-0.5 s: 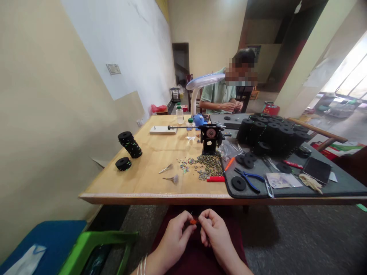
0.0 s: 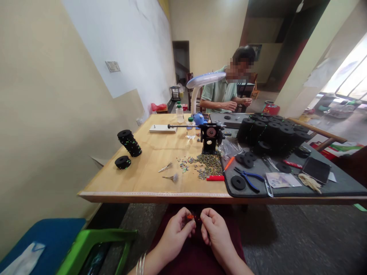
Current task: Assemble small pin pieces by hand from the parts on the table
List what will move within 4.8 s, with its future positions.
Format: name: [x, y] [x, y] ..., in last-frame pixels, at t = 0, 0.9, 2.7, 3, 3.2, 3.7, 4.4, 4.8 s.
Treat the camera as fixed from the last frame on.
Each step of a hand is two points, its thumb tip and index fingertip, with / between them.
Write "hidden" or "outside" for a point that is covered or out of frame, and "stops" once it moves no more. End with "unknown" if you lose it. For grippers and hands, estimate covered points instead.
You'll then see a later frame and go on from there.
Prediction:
orange-tipped pin bundle: [190, 217] [191, 219] [180, 210] [171, 207] [180, 220] [178, 211] [175, 197] [148, 177]
left hand: [197, 221]/[193, 223] [197, 223]/[194, 225] [192, 211]/[191, 212] [184, 207]/[184, 208] [192, 221]/[193, 217] [194, 211]/[192, 217] [186, 195]/[186, 199] [150, 178]/[151, 167]
right hand: [200, 210]/[201, 219] [199, 212]/[197, 217] [200, 229]/[201, 230] [203, 223]/[204, 225] [200, 220]/[203, 224] [202, 210]/[196, 217] [207, 203]/[211, 209] [214, 201]/[215, 208]

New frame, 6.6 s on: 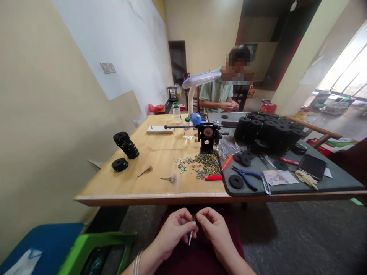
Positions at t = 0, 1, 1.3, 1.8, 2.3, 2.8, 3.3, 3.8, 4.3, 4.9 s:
pale-tipped pin bundle with white stem: [192, 231] [194, 227] [194, 225] [195, 221] [192, 223] [194, 217] stops
left hand: [199, 222]/[191, 224] [198, 214]/[193, 218] [198, 214]/[194, 219] [200, 216]/[194, 222] [198, 213]/[193, 219] [196, 213]/[192, 219] [196, 213]/[192, 219] stops
right hand: [196, 213]/[197, 219] [198, 212]/[199, 220] [197, 213]/[199, 220] [195, 215]/[199, 220] [199, 213]/[203, 219] [197, 220]/[202, 226] [197, 220]/[202, 226] [197, 217]/[201, 224] [198, 222]/[202, 227] [197, 222]/[202, 227]

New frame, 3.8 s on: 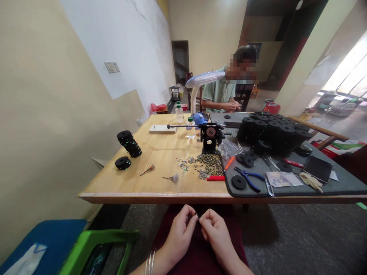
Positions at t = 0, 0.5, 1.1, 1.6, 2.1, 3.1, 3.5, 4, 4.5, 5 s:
pale-tipped pin bundle with white stem: [196, 216] [195, 216] [195, 216] [197, 218] [199, 221] [194, 223] [188, 218] [179, 214] [185, 223] [187, 219]
left hand: [197, 215]/[196, 220] [197, 214]/[195, 219] [196, 215]/[194, 219] [197, 218]/[196, 223] [199, 221]/[198, 226] [200, 222]/[199, 227] [197, 214]/[197, 218] [187, 205]/[188, 208] [200, 218]/[200, 216] [197, 216]/[197, 223]
right hand: [199, 217]/[203, 224] [200, 222]/[204, 227] [200, 222]/[204, 227] [199, 215]/[202, 223] [201, 211]/[204, 218] [201, 212]/[203, 220] [198, 226]/[202, 230] [204, 225]/[207, 227] [205, 221]/[205, 225] [196, 221]/[195, 219]

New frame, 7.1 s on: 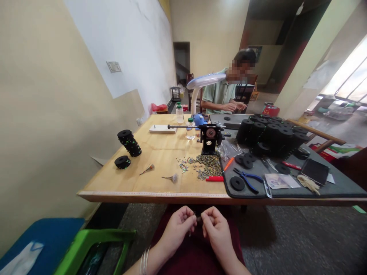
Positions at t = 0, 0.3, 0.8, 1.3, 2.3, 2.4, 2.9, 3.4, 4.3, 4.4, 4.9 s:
pale-tipped pin bundle with white stem: [192, 225] [193, 223] [193, 221] [193, 220] [192, 223] [194, 221] [194, 225] [190, 220] [170, 180] [170, 166] [187, 144]
left hand: [198, 216]/[193, 220] [198, 216]/[191, 220] [197, 217]/[191, 220] [197, 219]/[194, 225] [202, 232]/[196, 223] [201, 227]/[195, 222] [195, 228]/[196, 225] [196, 219]/[196, 224] [173, 181]/[176, 176] [173, 169]/[176, 162] [191, 144]/[190, 140]

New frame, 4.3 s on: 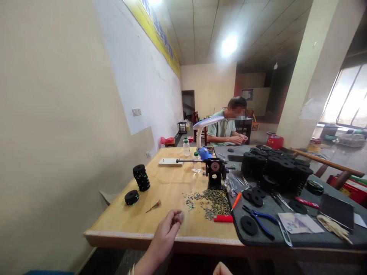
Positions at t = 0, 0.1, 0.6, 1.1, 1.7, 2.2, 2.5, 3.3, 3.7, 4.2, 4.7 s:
pale-tipped pin bundle with white stem: [176, 218] [177, 203] [193, 177] stops
left hand: [179, 220]/[183, 215] [179, 206]/[182, 197] [197, 178]/[195, 174] [201, 217]/[199, 222] [209, 248]/[205, 258] [212, 256]/[210, 265] [212, 226]/[211, 232] [213, 198]/[213, 198] [213, 253]/[210, 257] [211, 256]/[211, 263] [212, 257]/[212, 264]

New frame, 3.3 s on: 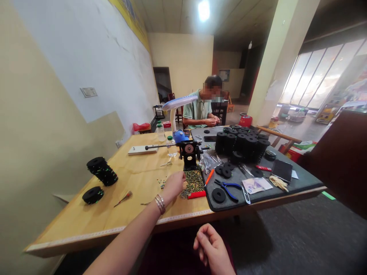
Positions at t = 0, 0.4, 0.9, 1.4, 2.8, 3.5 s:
left hand: [187, 178]/[188, 178] [185, 227]/[183, 231] [183, 230]/[185, 235] [184, 230]/[185, 235] [183, 224]/[180, 233] [164, 212]/[158, 214]
right hand: [198, 229]/[199, 238] [188, 239]/[189, 249] [180, 241]/[186, 251] [180, 241]/[187, 250] [182, 240]/[185, 248] [188, 235]/[188, 247]

